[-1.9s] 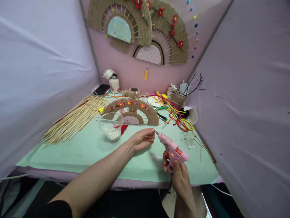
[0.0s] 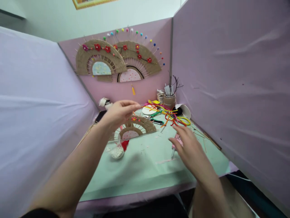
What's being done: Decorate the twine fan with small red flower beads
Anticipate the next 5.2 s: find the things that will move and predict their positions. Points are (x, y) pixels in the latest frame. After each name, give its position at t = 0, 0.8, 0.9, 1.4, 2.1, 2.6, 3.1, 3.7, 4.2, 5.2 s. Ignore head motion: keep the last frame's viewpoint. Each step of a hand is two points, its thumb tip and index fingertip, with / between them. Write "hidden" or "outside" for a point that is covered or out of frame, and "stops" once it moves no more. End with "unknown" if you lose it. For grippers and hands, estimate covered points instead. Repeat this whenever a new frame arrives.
twine fan with red tassel: (134, 126) (126, 127) (125, 126) stops
left hand: (142, 107)/(138, 107) (141, 110)/(137, 109) (142, 111)/(137, 109) (143, 112)/(139, 110) (144, 112)/(139, 110) (141, 112)/(140, 111) (141, 112)/(140, 111) (141, 111)/(141, 111) stops
right hand: (169, 136)/(169, 126) (144, 123)/(141, 114) (144, 123)/(141, 114) (143, 123)/(140, 114) stops

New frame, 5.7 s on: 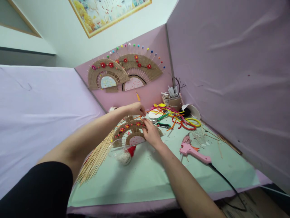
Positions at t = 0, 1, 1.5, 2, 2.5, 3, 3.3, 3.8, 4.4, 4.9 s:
clear plastic cup of white beads: (123, 153) (123, 153) (123, 153) (123, 153) (123, 153) (123, 153) (123, 153) (123, 153) (123, 152) (115, 162)
left hand: (143, 116)/(145, 116) (141, 138)/(145, 136) (137, 137)/(147, 133) (149, 141)/(150, 142) (153, 144)/(155, 146) (143, 153)/(144, 157) (131, 178)/(129, 176) (110, 170)/(101, 162) (126, 160)/(118, 151) (119, 170)/(113, 160)
right hand: (144, 127)/(141, 118) (149, 132)/(146, 128) (150, 148)/(147, 144) (152, 144)/(152, 136) (154, 146)/(155, 135) (147, 151)/(144, 140) (136, 139)/(137, 139) (131, 134)/(132, 133) (133, 132)/(134, 133) (135, 129)/(135, 131)

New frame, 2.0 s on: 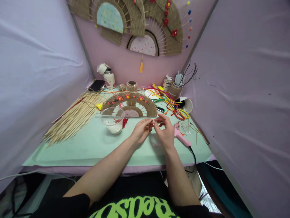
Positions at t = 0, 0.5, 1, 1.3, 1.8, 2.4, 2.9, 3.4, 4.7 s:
twine fan with red tassel: (130, 104) (130, 104) (130, 104) (130, 104) (129, 104) (129, 104) (134, 103) (160, 85) (140, 105)
clear plastic cup of white beads: (113, 121) (113, 121) (113, 121) (113, 121) (113, 121) (114, 121) (104, 129) (89, 127) (90, 127)
left hand: (152, 119)/(152, 119) (155, 122)/(156, 124) (146, 128)/(144, 131) (125, 147)/(124, 145) (102, 137)/(89, 127) (118, 130)/(109, 119) (111, 138)/(102, 127) (96, 135)/(88, 124) (120, 121)/(119, 124)
right hand: (155, 122)/(157, 114) (157, 124)/(162, 115) (152, 127)/(151, 116) (138, 113)/(136, 112) (130, 106)/(130, 105) (130, 104)/(130, 105) (136, 102)/(135, 104) (163, 79)/(164, 85) unknown

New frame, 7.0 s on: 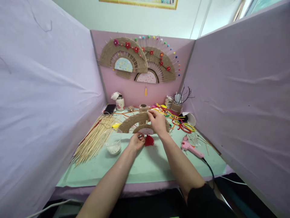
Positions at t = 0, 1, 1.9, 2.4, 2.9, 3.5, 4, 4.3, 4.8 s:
pink hot glue gun: (190, 148) (190, 148) (190, 148) (190, 148) (190, 148) (189, 146) (197, 138) (206, 136) (144, 150)
clear plastic cup of white beads: (113, 145) (113, 145) (113, 145) (113, 142) (136, 146) (152, 140) stops
left hand: (142, 134)/(140, 133) (141, 134)/(139, 134) (142, 137)/(140, 135) (117, 149)/(103, 138) (140, 156)/(133, 141) (139, 146)/(132, 138) (129, 155)/(132, 152) (131, 155)/(134, 152) (124, 144)/(123, 143)
right hand: (148, 112)/(146, 113) (145, 113)/(143, 114) (148, 119)/(148, 119) (154, 140)/(153, 141) (185, 136)/(184, 136) (191, 150)/(192, 144) (197, 141)/(195, 138) (205, 143)/(195, 137) (150, 155)/(143, 159)

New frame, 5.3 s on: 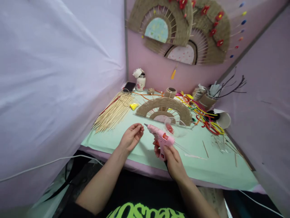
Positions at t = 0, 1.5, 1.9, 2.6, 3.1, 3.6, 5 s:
pink hot glue gun: (162, 137) (163, 145) stops
right hand: (163, 145)/(154, 144) (165, 153)/(154, 151) (165, 153)/(156, 150) (164, 154)/(154, 150) stops

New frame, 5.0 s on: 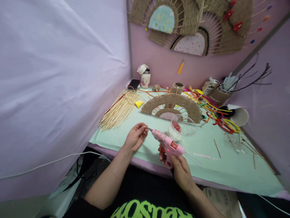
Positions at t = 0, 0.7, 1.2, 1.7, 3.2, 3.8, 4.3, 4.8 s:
pink hot glue gun: (168, 145) (165, 144) (164, 145) (164, 146) (165, 146) (165, 145) (165, 145) (191, 150)
right hand: (170, 153)/(159, 150) (165, 152)/(156, 149) (164, 154)/(156, 149) (164, 155)/(157, 150) (165, 154)/(157, 152) (165, 154)/(158, 153) (165, 154)/(158, 153) (186, 160)/(174, 153)

